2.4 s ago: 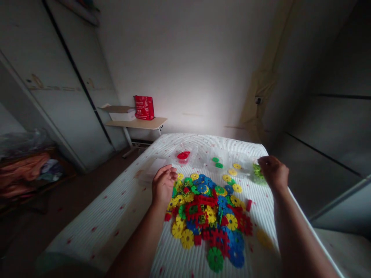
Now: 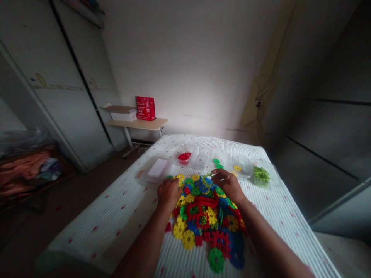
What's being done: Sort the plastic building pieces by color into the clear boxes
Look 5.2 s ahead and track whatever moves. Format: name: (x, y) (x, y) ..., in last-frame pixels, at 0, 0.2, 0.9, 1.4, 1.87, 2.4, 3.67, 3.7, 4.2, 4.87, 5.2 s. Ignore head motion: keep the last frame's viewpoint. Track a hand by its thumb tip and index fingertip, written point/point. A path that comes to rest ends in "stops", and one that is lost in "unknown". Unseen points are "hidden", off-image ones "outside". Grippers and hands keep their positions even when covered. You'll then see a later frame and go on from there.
light green toothed ring piece: (205, 184) (206, 184) (200, 186) (199, 185) (200, 184) (258, 159) (261, 171) (261, 171) hidden hidden hidden
small red building piece: hidden hidden hidden hidden hidden hidden hidden hidden hidden (209, 207) (200, 189)
pile of colorful plastic pieces: (208, 214) (208, 214) (208, 214) (208, 214) (208, 214) (208, 214) (206, 211) (206, 211) (204, 205) (212, 206) (212, 205)
left hand: (178, 188)/(179, 184) (176, 187)/(180, 182) (191, 184)/(190, 176) (190, 181)/(188, 173) (192, 183)/(190, 175) (187, 178)/(185, 173) (188, 210)/(193, 202) (188, 216)/(193, 205) (198, 238)/(206, 211) (205, 215)/(215, 198) (200, 184)/(204, 184)
right hand: (212, 179)/(212, 174) (213, 180)/(211, 175) (208, 188)/(207, 184) (204, 191)/(208, 182) (203, 189)/(206, 181) (261, 162)/(260, 158) outside/(215, 250) outside/(211, 251) (221, 228)/(214, 214) (255, 191)/(251, 189) (259, 192)/(255, 191)

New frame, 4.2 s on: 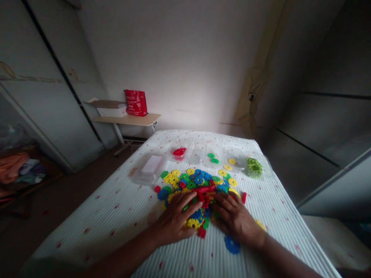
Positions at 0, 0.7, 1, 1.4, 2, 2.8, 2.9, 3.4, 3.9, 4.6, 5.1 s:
small red building piece: hidden (205, 200) (196, 183) (185, 168) (178, 148) hidden hidden hidden hidden hidden hidden
flat red building piece: hidden (211, 184) (211, 184) (211, 184) (211, 184) (211, 184) (206, 174) (179, 147) hidden hidden hidden
red notched building piece: hidden hidden hidden hidden hidden hidden hidden (237, 187) (237, 187) (246, 183) (242, 195)
pile of colorful plastic pieces: (201, 199) (209, 202) stops
left hand: (195, 231)/(202, 204) (201, 208)/(211, 192) (196, 178)/(200, 179) (182, 166)/(184, 166) (174, 145)/(176, 147) (205, 187)/(210, 183) (201, 178)/(206, 174) (176, 144)/(176, 142) (177, 178)/(182, 177) (183, 188)/(187, 183) (183, 188)/(186, 183)
right hand: (217, 219)/(210, 207) (249, 183)/(246, 180) (253, 183)/(249, 182) (251, 185)/(247, 183) (253, 186)/(249, 183) (253, 186)/(249, 185) (254, 186)/(249, 185) (251, 187)/(248, 185) (249, 186)/(245, 187) (248, 185)/(246, 187) (241, 198)/(238, 196)

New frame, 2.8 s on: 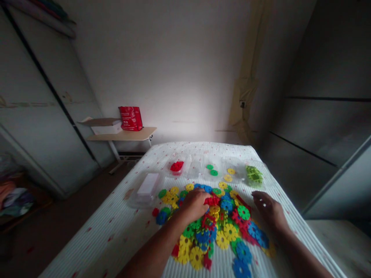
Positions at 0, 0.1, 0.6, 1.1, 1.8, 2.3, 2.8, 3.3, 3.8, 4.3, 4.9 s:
flat red building piece: (212, 201) (205, 191) (176, 163) hidden hidden hidden hidden hidden hidden hidden hidden
red notched building piece: hidden hidden (240, 200) (240, 200) (248, 196) (246, 209) (242, 205) (203, 197) (186, 209) (173, 167) (177, 166)
left hand: (206, 205)/(211, 199) (201, 195)/(206, 189) (173, 159)/(173, 157) (176, 197)/(181, 196) (183, 207)/(187, 201) (183, 208)/(187, 201) (183, 208)/(187, 202) (184, 208)/(187, 194) (185, 210)/(190, 202) (171, 170)/(171, 165) (176, 193)/(179, 191)
right hand: (256, 199)/(252, 197) (256, 198)/(252, 197) (254, 199)/(250, 197) (251, 199)/(248, 199) (250, 198)/(248, 200) (244, 213)/(241, 210) (245, 207)/(241, 205) (206, 201)/(204, 203) (186, 208)/(186, 212) (229, 202)/(228, 201) (255, 214)/(245, 211)

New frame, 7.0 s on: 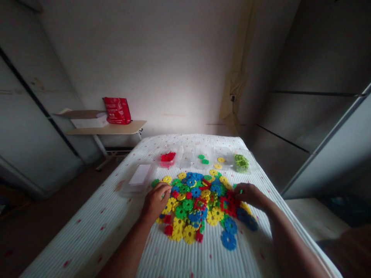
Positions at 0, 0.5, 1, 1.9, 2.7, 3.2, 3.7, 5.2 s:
bunch of red building pieces: (233, 195) (208, 182) (203, 185) (193, 176) (189, 177) (168, 155) (167, 156) hidden
left hand: (169, 190)/(172, 189) (168, 189)/(172, 189) (168, 189)/(172, 189) (164, 188)/(169, 187) (165, 188)/(170, 187) (165, 188)/(169, 188) (163, 189)/(167, 187) (175, 194)/(178, 187)
right hand: (237, 195)/(235, 196) (211, 182)/(211, 182) (207, 186)/(204, 184) (194, 178)/(194, 177) (191, 180)/(190, 181) (170, 152)/(167, 144) (192, 181)/(187, 185) (192, 187)/(191, 184)

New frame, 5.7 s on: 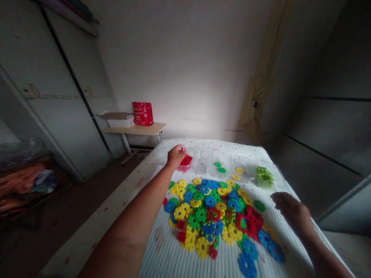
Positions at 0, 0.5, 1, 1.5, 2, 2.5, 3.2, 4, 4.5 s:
small red connector piece: (183, 150) (189, 155) (189, 155) (189, 155) (189, 155) hidden hidden hidden hidden
red building piece: hidden (225, 198) (225, 198) (225, 198) (225, 197) (189, 157) (189, 160) hidden hidden
left hand: (184, 153)/(184, 148) (166, 198)/(171, 195) (167, 201)/(172, 201) (217, 195)/(220, 197) (229, 196)/(227, 189) (190, 158)/(187, 157) (194, 234)/(200, 219) (194, 227)/(190, 213) (208, 232)/(212, 218)
right hand: (275, 198)/(273, 198) (268, 197)/(266, 197) (266, 200)/(263, 200) (264, 199)/(261, 201) stops

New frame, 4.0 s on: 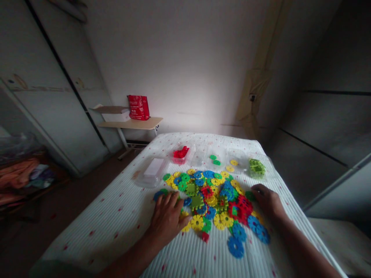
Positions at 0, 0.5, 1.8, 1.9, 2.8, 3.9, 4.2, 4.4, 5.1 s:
red toothed piece: hidden hidden hidden hidden (193, 202) (188, 195) stops
bunch of red square frame pieces: (243, 207) (243, 207) (243, 207) (243, 207) (243, 207) (241, 208) (244, 203) (242, 205) (237, 212)
left hand: (187, 214)/(184, 202) (200, 218)/(205, 206) (190, 209)/(194, 198) (189, 209)/(193, 201) (192, 209)/(193, 198) (180, 197)/(183, 193) stops
right hand: (253, 190)/(251, 191) (252, 190)/(251, 192) (253, 191)/(251, 191) (253, 191)/(250, 191) (252, 191)/(251, 191) (244, 207)/(241, 197) (244, 206)/(241, 192) (241, 215)/(236, 197) (238, 220)/(230, 207)

